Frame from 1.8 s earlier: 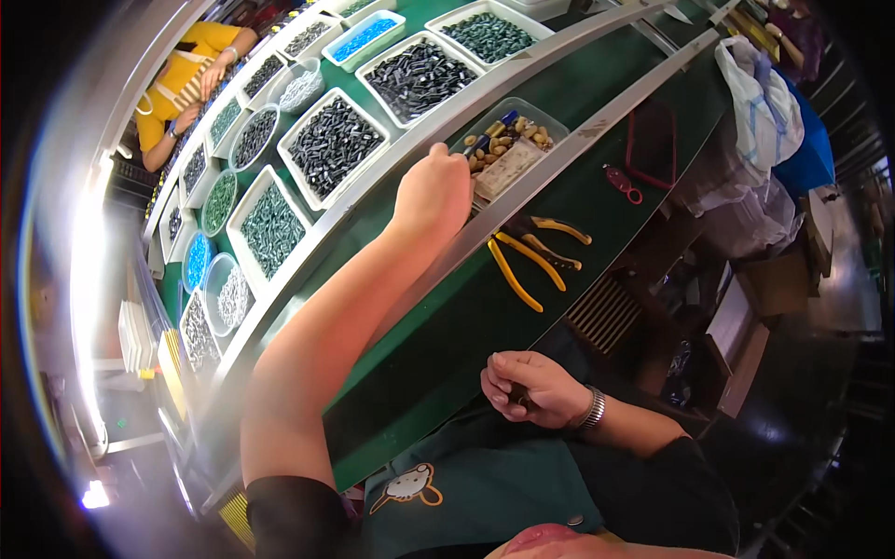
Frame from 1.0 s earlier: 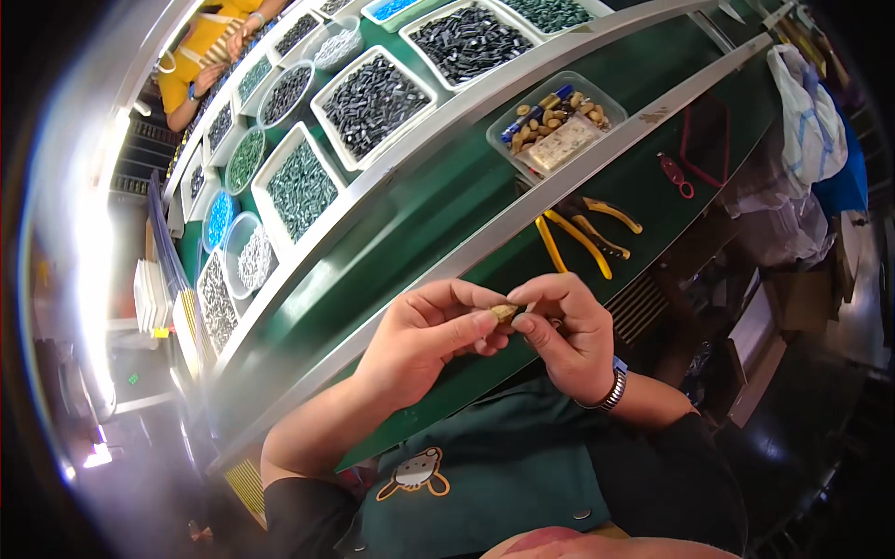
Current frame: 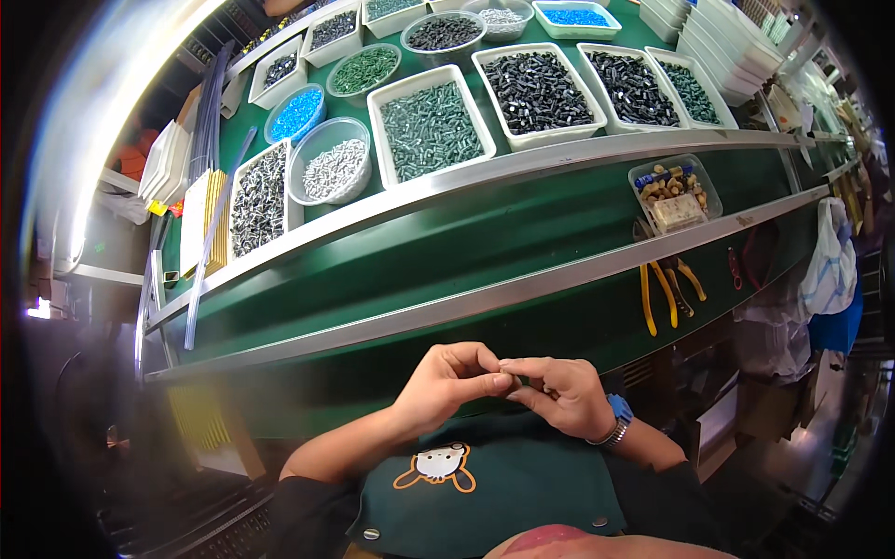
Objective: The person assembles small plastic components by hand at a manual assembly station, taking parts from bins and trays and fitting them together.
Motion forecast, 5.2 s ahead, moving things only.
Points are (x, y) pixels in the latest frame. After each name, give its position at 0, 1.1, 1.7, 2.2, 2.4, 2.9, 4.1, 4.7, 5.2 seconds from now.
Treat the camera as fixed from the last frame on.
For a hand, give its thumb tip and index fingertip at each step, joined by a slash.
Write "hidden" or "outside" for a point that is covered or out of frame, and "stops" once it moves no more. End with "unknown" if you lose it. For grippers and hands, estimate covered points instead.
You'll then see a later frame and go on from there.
tan nut in shell: (512, 380) (511, 355) (511, 347) (509, 348) (508, 345) (508, 347) hidden hidden hidden
handful of nut shells: hidden (552, 369) (555, 357) (552, 356) (547, 356) (546, 352) (612, 356) (636, 353) (601, 368)
left hand: (506, 382)/(507, 383) (503, 366)/(505, 355) (500, 350)/(509, 337) (502, 350)/(512, 334) (504, 350)/(512, 331) (504, 356)/(513, 335) (641, 177)/(650, 170) (647, 167)/(651, 162) (567, 341)/(573, 338)
right hand: (517, 394)/(508, 370) (527, 359)/(524, 355) (524, 352)/(522, 346) (525, 350)/(523, 343) (520, 351)/(518, 345) (517, 353)/(521, 353) (601, 320)/(597, 336) (620, 323)/(610, 330) (578, 358)/(579, 329)

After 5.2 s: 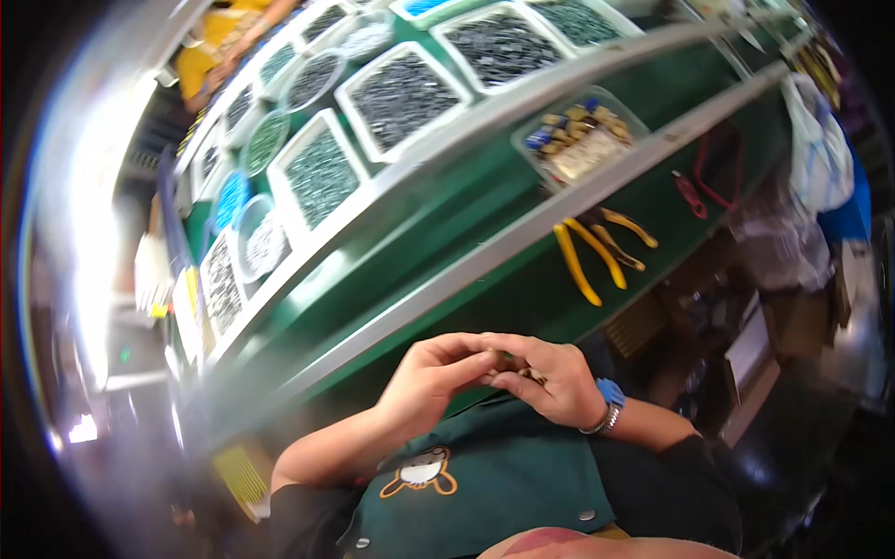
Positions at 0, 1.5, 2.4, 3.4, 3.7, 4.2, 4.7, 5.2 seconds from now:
tan nut in shell: (502, 361) (472, 403) (458, 391) (371, 448) outside outside hidden hidden
handful of nut shells: (533, 375) (500, 410) (491, 397) (480, 392) (497, 395) (523, 379) (546, 364) (696, 316)
left hand: (489, 355)/(501, 349) (460, 401)/(467, 403) (443, 391)/(454, 380) (359, 459)/(353, 445) outside outside (523, 367)/(537, 346) (591, 301)/(611, 277)
right hand: (508, 368)/(498, 341) (469, 419)/(461, 392) (462, 405)/(445, 381) (477, 397)/(489, 379) (496, 397)/(507, 383) (506, 420)/(508, 409) (534, 333)/(522, 349) (701, 298)/(697, 299)

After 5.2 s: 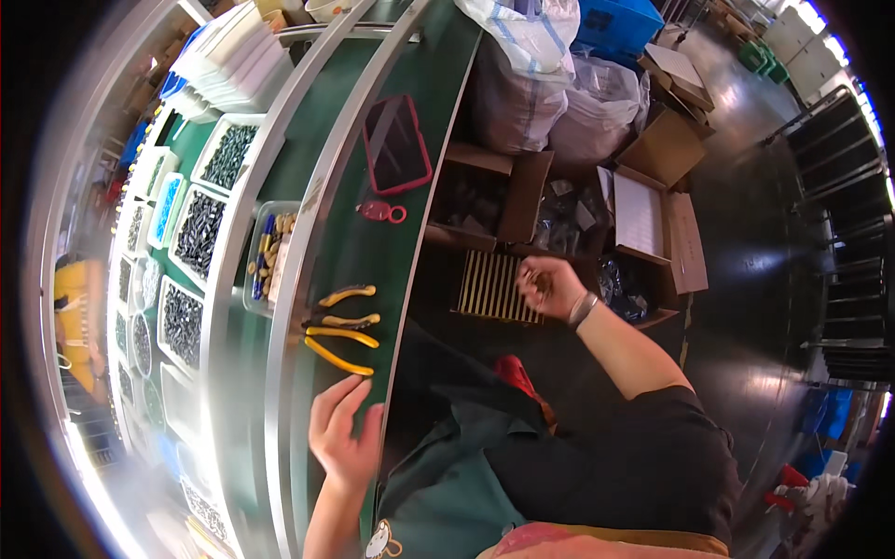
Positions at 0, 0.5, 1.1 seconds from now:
handful of nut shells: (540, 284) (663, 82) hidden
left hand: (379, 410)/(370, 388) (315, 466)/(312, 456) (304, 513)/(292, 500)
right hand: (530, 265)/(527, 270) (685, 69)/(665, 63) (554, 280)/(556, 281)

